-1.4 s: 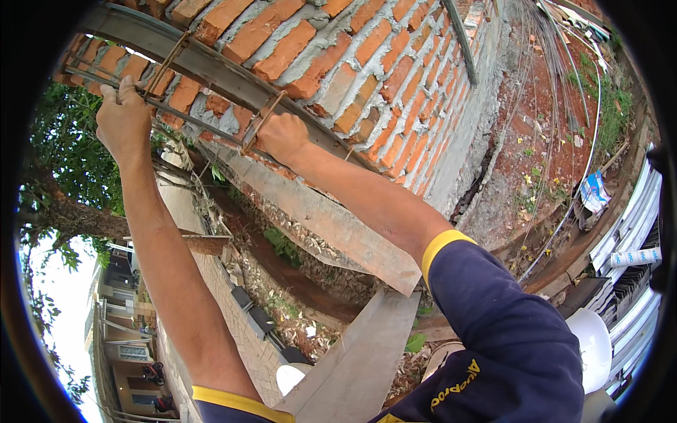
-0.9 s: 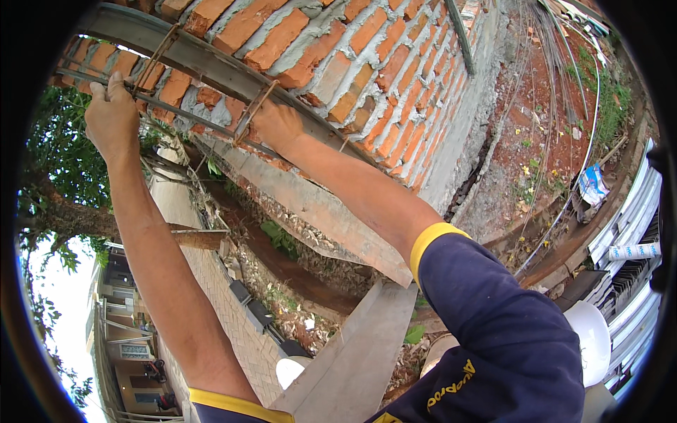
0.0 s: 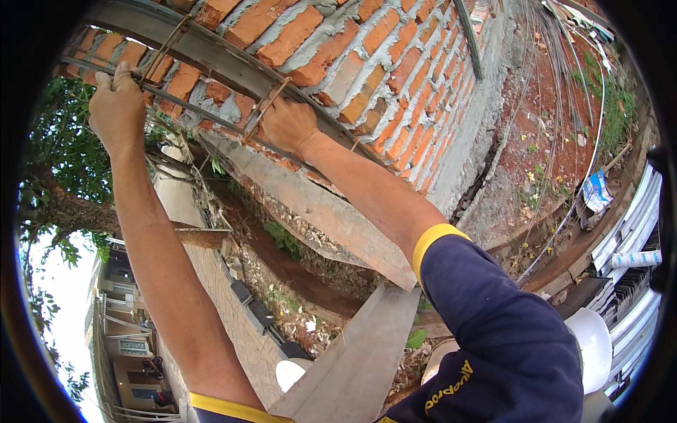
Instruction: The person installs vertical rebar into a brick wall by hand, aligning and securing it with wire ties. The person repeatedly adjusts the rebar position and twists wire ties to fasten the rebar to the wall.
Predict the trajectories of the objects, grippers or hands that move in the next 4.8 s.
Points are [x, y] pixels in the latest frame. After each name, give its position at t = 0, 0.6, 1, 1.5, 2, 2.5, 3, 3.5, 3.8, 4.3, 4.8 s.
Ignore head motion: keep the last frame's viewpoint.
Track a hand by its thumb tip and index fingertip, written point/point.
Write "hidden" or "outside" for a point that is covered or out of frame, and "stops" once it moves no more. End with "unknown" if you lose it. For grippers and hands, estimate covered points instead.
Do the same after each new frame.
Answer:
vertical steel rebar cage with stirrups: [160, 72] [161, 71] [162, 69] [164, 66] [165, 65] [170, 66] [178, 53] [171, 53] [170, 51] [171, 50] [185, 60]
left hand: [124, 63]/[112, 73] [125, 65]/[106, 77] [126, 65]/[109, 76] [126, 64]/[108, 74] [126, 64]/[109, 75] [128, 64]/[109, 75] [133, 62]/[114, 70] [135, 60]/[114, 67] [131, 64]/[107, 72] [130, 63]/[108, 74] [133, 57]/[124, 65]
right hand: [266, 117]/[267, 101] [261, 122]/[266, 105] [261, 124]/[268, 109] [261, 123]/[267, 107] [300, 137]/[289, 123] [275, 113]/[270, 108] [297, 120]/[295, 108] [298, 124]/[291, 108] [421, 208]/[414, 207] [572, 316]/[573, 317] [557, 313]/[554, 312]

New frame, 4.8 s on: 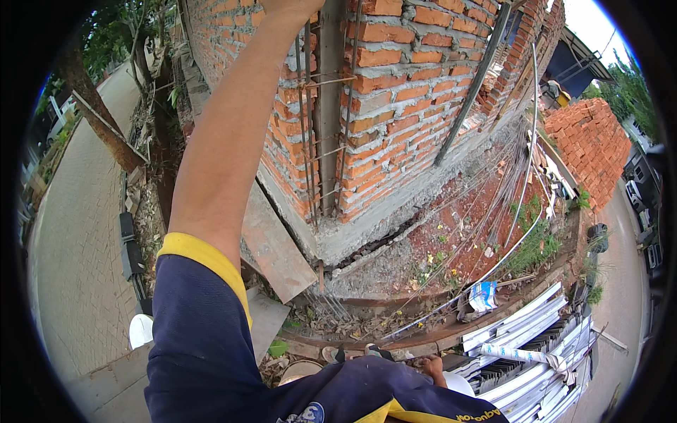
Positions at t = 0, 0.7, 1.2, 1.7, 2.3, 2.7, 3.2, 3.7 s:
vertical steel rebar cage with stirrups: [330, 8] outside outside outside outside outside stops
right hand: [426, 360]/[422, 360] [408, 350]/[421, 333] [418, 361]/[425, 354] [417, 365]/[417, 365] [411, 349]/[410, 349] [410, 302]/[408, 302] [403, 290]/[401, 291] [411, 339]/[409, 340]

